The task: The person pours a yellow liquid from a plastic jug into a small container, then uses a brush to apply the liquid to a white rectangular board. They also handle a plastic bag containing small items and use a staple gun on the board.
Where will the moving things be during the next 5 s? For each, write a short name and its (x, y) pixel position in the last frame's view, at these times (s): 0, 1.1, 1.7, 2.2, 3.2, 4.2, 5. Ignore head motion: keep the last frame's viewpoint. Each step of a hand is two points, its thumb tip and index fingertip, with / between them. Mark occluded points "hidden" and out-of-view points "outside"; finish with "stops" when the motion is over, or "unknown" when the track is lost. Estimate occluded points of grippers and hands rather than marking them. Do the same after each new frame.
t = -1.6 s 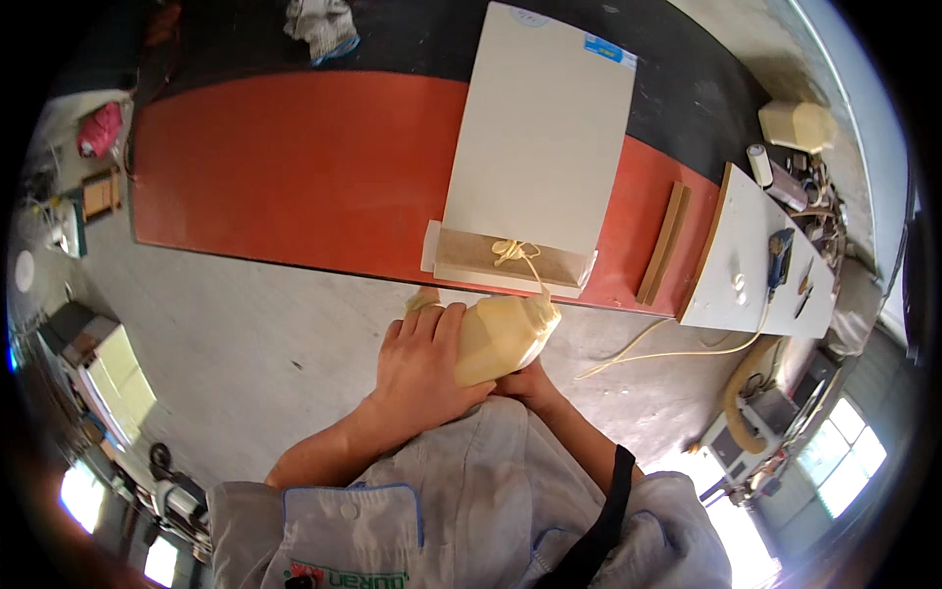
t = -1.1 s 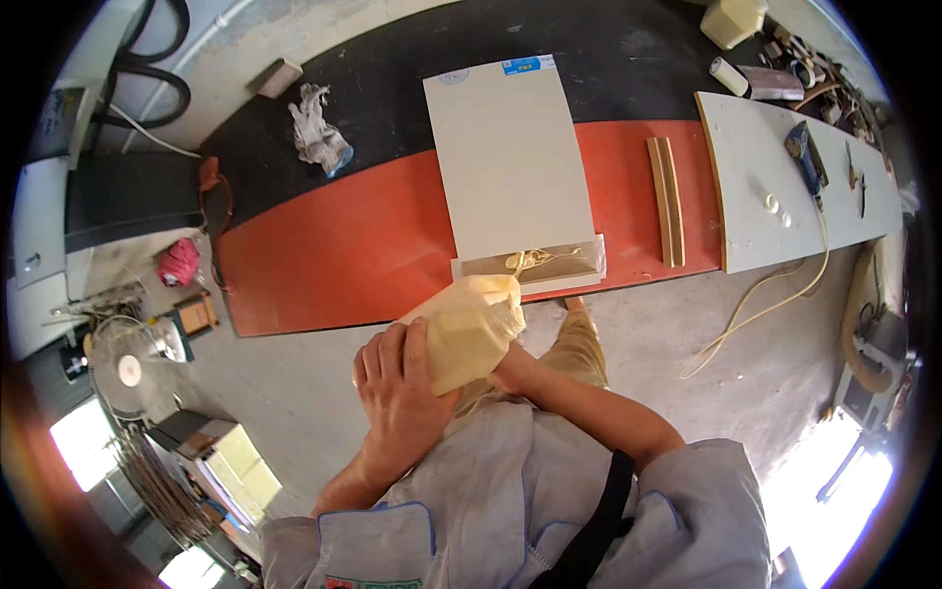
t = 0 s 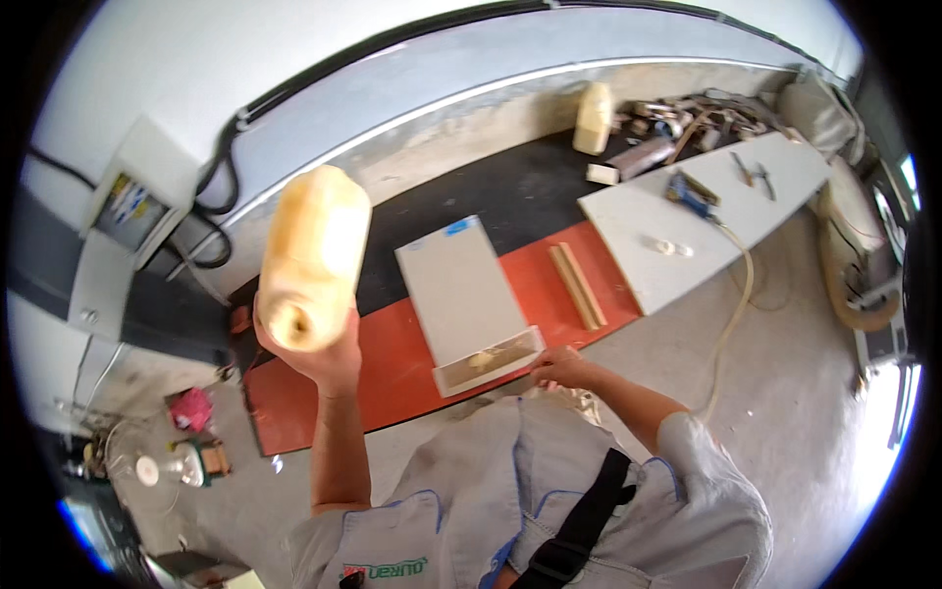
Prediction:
yellow plastic glue jug: (315, 258) (554, 167) (553, 172) (559, 165) (560, 166) (556, 170) (550, 171)
small white inner jug plug: (664, 246) (633, 173) (550, 159) (559, 171) (550, 175) hidden hidden
white screw cap: (684, 250) (684, 250) (684, 250) (684, 250) (666, 251) (549, 155) hidden
left hand: (347, 296)/(265, 291) (556, 197)/(526, 179) (561, 196)/(536, 176) stops
right hand: (536, 377)/(533, 376) (618, 176)/(618, 167) (556, 167)/(551, 155) (557, 149)/(555, 144) (661, 269)/(668, 247) (563, 160)/(546, 153) (539, 166)/(563, 160)

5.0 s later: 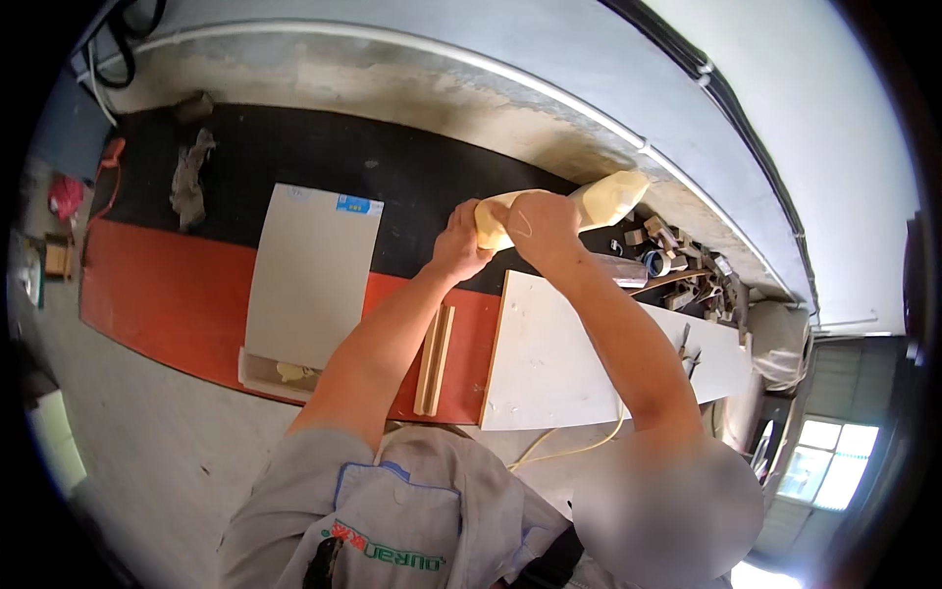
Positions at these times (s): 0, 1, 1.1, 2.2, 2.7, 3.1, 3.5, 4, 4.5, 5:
yellow plastic glue jug: (503, 218) (549, 174) stops
wooden-handled putty knife: (684, 340) (684, 340) (684, 340) (677, 366) (546, 355) (279, 429) (262, 510) (299, 565) (320, 583) outside
left hand: (490, 245)/(483, 204) (397, 399)/(394, 382) (367, 406)/(364, 388) (375, 419)/(369, 415) (457, 413)/(458, 407) (292, 415)/(311, 409) (270, 489)/(278, 498) (300, 534)/(301, 539) (319, 551)/(310, 555) (328, 561)/(328, 561)
right hand: (495, 212)/(528, 226) (600, 397)/(605, 398) (619, 389)/(631, 389) (664, 362)/(666, 363) (529, 375)/(537, 362) (332, 453)/(330, 431) (291, 426)/(300, 399) (295, 483)/(299, 446) (328, 477)/(347, 453) (348, 456)/(388, 434)

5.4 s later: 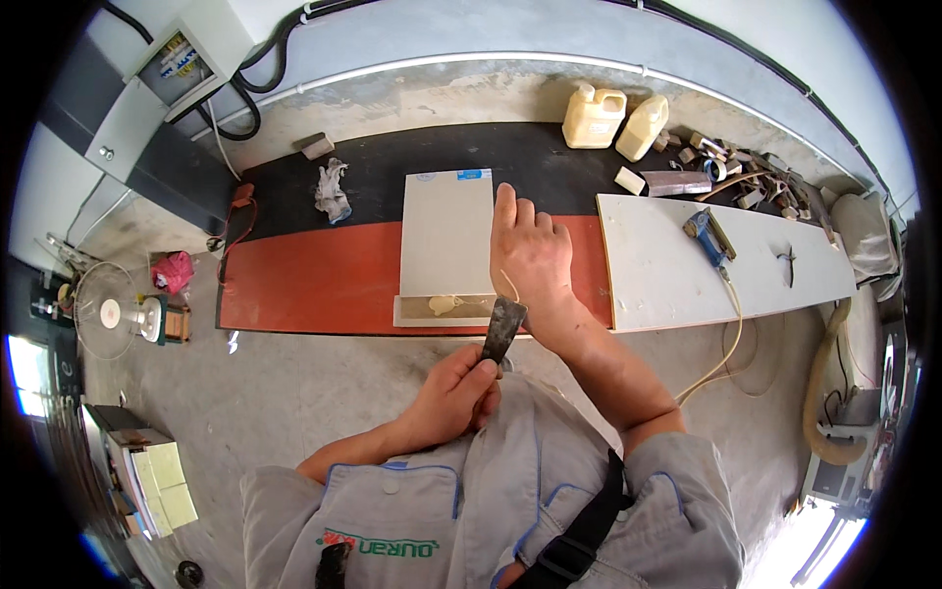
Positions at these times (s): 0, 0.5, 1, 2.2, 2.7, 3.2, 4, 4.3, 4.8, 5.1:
wooden-handled putty knife: (493, 353) (478, 343) (460, 330) (470, 331) (462, 319) (429, 308) (416, 318) (423, 321) (429, 320) (455, 318)
left hand: (492, 363)/(498, 377) (479, 347)/(490, 359) (459, 334)/(470, 347) (409, 301)/(417, 273) (403, 293)/(427, 267) (409, 296)/(431, 267) (410, 297)/(432, 268) (411, 297)/(432, 267) (413, 284)/(434, 266) (411, 274)/(431, 266)
right hand: (509, 223)/(515, 188) (481, 217)/(480, 182) (469, 233)/(464, 193) (470, 345)/(475, 339) (450, 328)/(459, 329) (420, 315)/(415, 326) (405, 331)/(414, 329) (418, 338)/(422, 329) (437, 332)/(437, 334) (466, 324)/(470, 329)

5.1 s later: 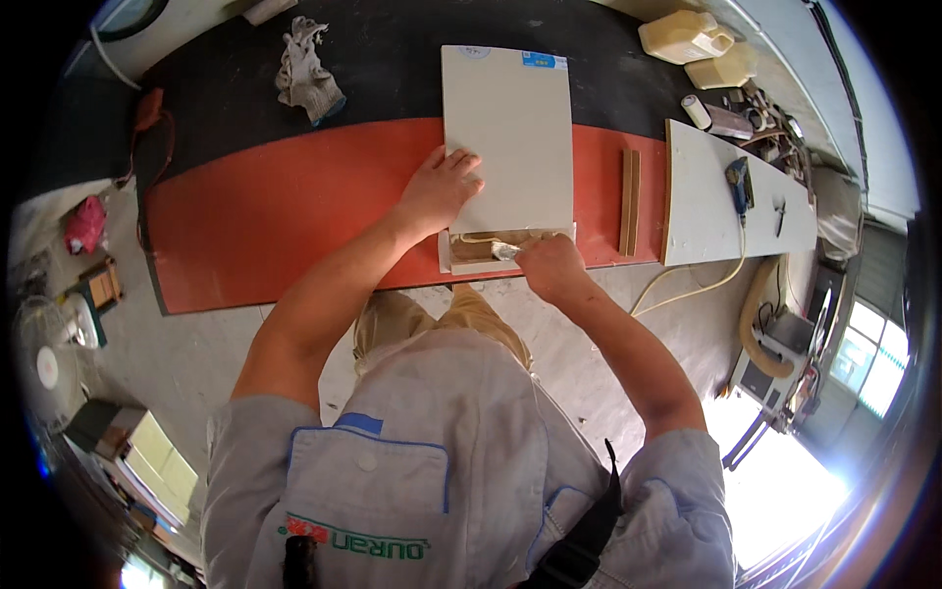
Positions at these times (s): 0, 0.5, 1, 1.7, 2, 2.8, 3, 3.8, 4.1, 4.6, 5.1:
wooden-handled putty knife: (514, 253) (497, 255) (480, 255) (484, 254) (489, 255) (587, 247) (534, 250) (570, 256) (567, 263) (505, 260) (464, 264)
right hand: (533, 265)/(534, 268) (520, 265)/(515, 264) (502, 266)/(500, 264) (503, 267)/(500, 265) (506, 267)/(505, 264) (605, 253)/(598, 253) (554, 255)/(543, 253) (576, 269)/(575, 264) (572, 274)/(576, 273) (510, 271)/(515, 271) (456, 279)/(466, 276)

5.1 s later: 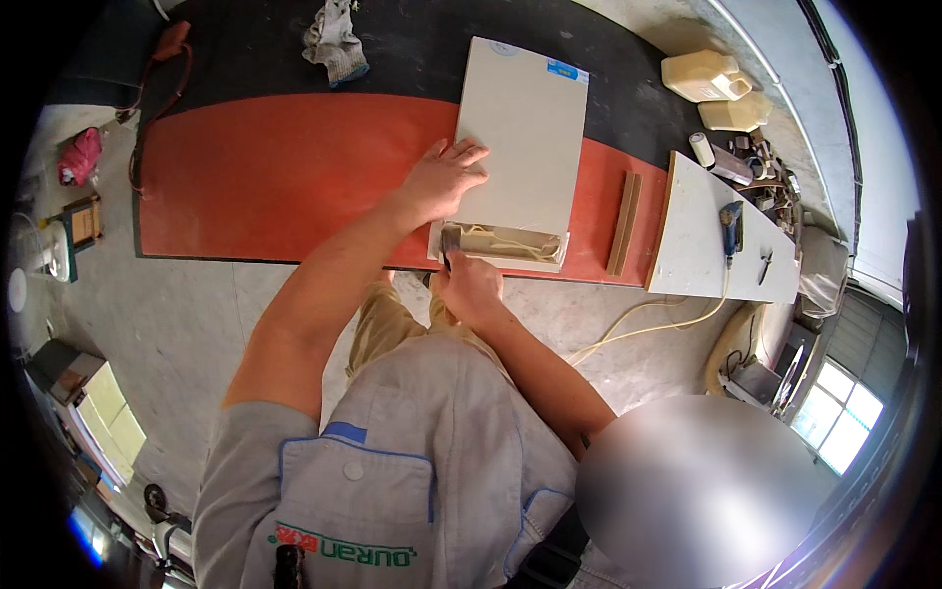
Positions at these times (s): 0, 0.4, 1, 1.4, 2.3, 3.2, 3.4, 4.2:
wooden-handled putty knife: (450, 253) (465, 275) (462, 248) (469, 266) (553, 273) (494, 264) (512, 271) (571, 272)
right hand: (440, 267)/(451, 266) (465, 272)/(472, 279) (475, 256)/(482, 256) (474, 264)/(477, 259) (545, 263)/(552, 275) (490, 254)/(502, 265) (511, 272)/(526, 274) (569, 273)/(583, 276)

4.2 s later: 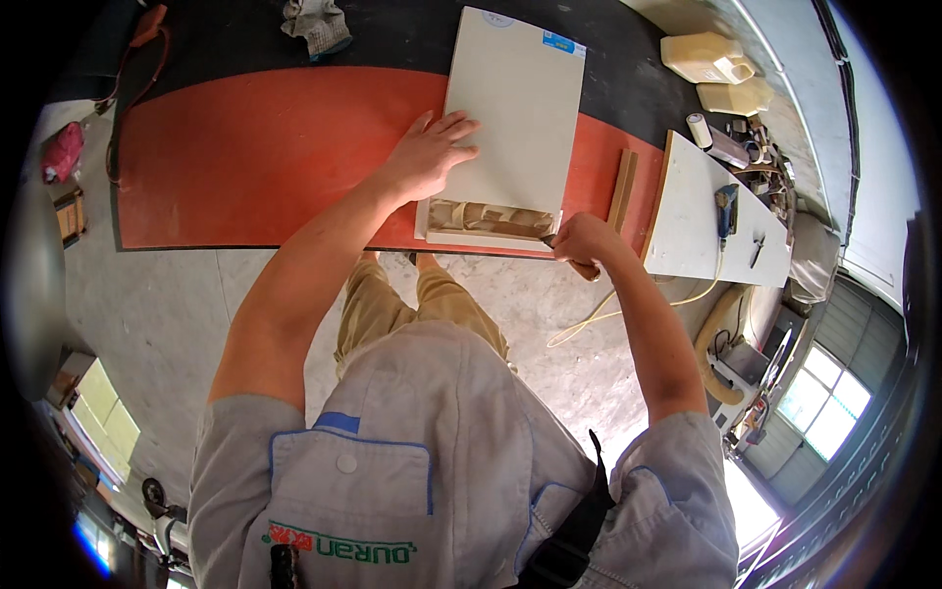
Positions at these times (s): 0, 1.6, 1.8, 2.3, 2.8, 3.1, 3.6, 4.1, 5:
wooden-handled putty knife: (565, 252) (510, 231) (508, 252) (476, 230) (429, 235) (420, 235) (429, 216) (452, 226) (527, 244)
left hand: (438, 163)/(471, 151) (421, 155)/(458, 147) (418, 154)/(460, 147) (412, 150)/(458, 145) (413, 146)/(457, 142) (413, 146)/(458, 142) (410, 147)/(460, 141) stops
right hand: (563, 254)/(577, 256) (516, 218)/(509, 220) (520, 230)/(512, 232) (483, 213)/(478, 217) (437, 225)/(432, 227) (424, 218)/(418, 227) (438, 206)/(429, 212) (462, 209)/(456, 211) (533, 227)/(531, 228)

